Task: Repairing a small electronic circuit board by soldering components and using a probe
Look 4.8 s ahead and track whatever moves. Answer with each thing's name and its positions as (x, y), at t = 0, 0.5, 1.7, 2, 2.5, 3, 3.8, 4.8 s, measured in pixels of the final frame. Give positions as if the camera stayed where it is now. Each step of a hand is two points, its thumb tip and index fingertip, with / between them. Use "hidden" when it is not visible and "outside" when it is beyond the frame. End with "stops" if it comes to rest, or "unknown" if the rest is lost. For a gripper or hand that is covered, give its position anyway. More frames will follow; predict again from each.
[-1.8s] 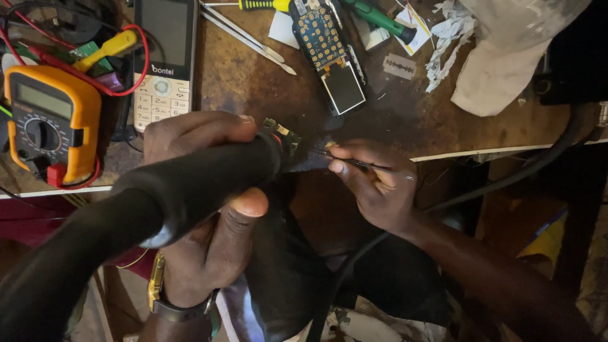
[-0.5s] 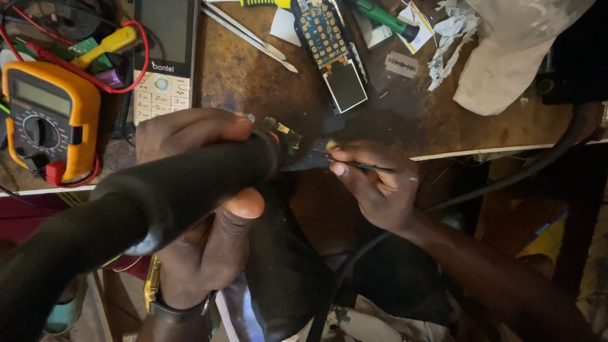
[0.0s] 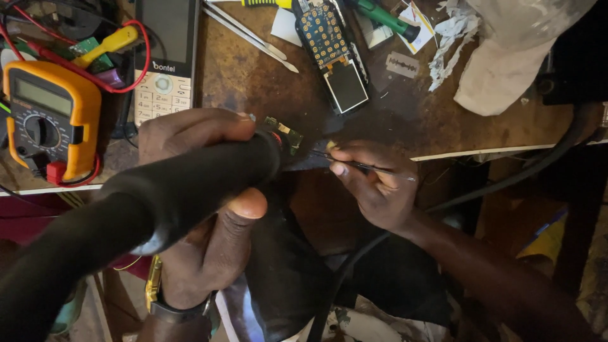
black hot air gun: (190, 187) (193, 187) (204, 185) (195, 187) (206, 186) (202, 186) (208, 185) (214, 182)
left hand: (254, 197)/(243, 131) (258, 195)/(248, 137) (263, 193)/(248, 130) (260, 197)/(244, 135) (265, 200)/(254, 135) (261, 201)/(250, 130) (266, 198)/(250, 132) (270, 203)/(256, 136)

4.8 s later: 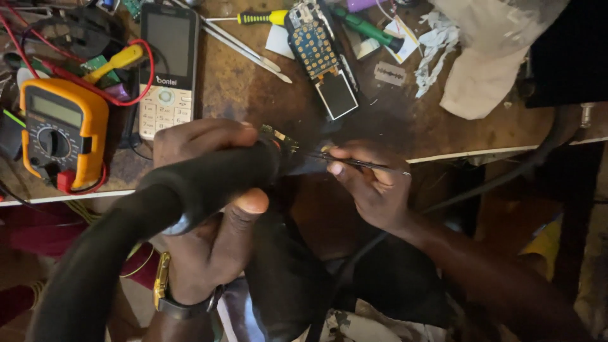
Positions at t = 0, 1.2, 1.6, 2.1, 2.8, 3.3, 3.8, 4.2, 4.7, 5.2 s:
black hot air gun: (211, 181) outside outside outside outside hidden hidden hidden hidden hidden
black tweezers: (356, 162) outside outside outside outside outside outside outside outside (543, 139)
left hand: (260, 198)/(249, 140) outside outside outside outside outside (502, 272)/(509, 254) (374, 232)/(377, 217) (273, 196)/(271, 177) (249, 180)/(250, 169)
right hand: (334, 163)/(334, 153) outside outside outside outside outside outside outside outside (502, 179)/(495, 165)

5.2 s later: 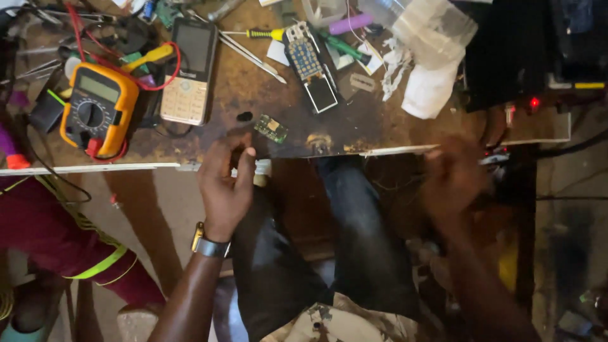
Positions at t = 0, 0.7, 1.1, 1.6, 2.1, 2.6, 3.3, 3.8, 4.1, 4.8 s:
black tweezers: (477, 141) (349, 170) (350, 160) (346, 165) (349, 164) (352, 167) stops
left hand: (247, 149)/(248, 141) (256, 141)/(252, 110) (262, 138)/(261, 107) (262, 137)/(264, 105) (273, 137)/(265, 122) (273, 141)/(261, 129) stops
right hand: (438, 154)/(436, 149) (357, 174)/(328, 155) (337, 152)/(331, 141) (330, 153)/(322, 147) (333, 154)/(325, 145) (332, 155)/(326, 147) (328, 154)/(321, 146) stops

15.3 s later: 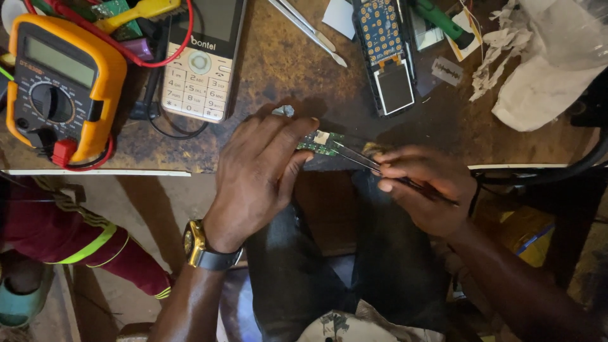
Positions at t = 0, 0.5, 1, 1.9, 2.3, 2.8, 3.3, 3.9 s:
left hand: (313, 152)/(313, 126) (311, 151)/(312, 126) (311, 150)/(313, 127) (311, 151)/(313, 125) (309, 152)/(312, 127) (313, 154)/(310, 127) (313, 158)/(310, 129) (310, 160)/(313, 139)

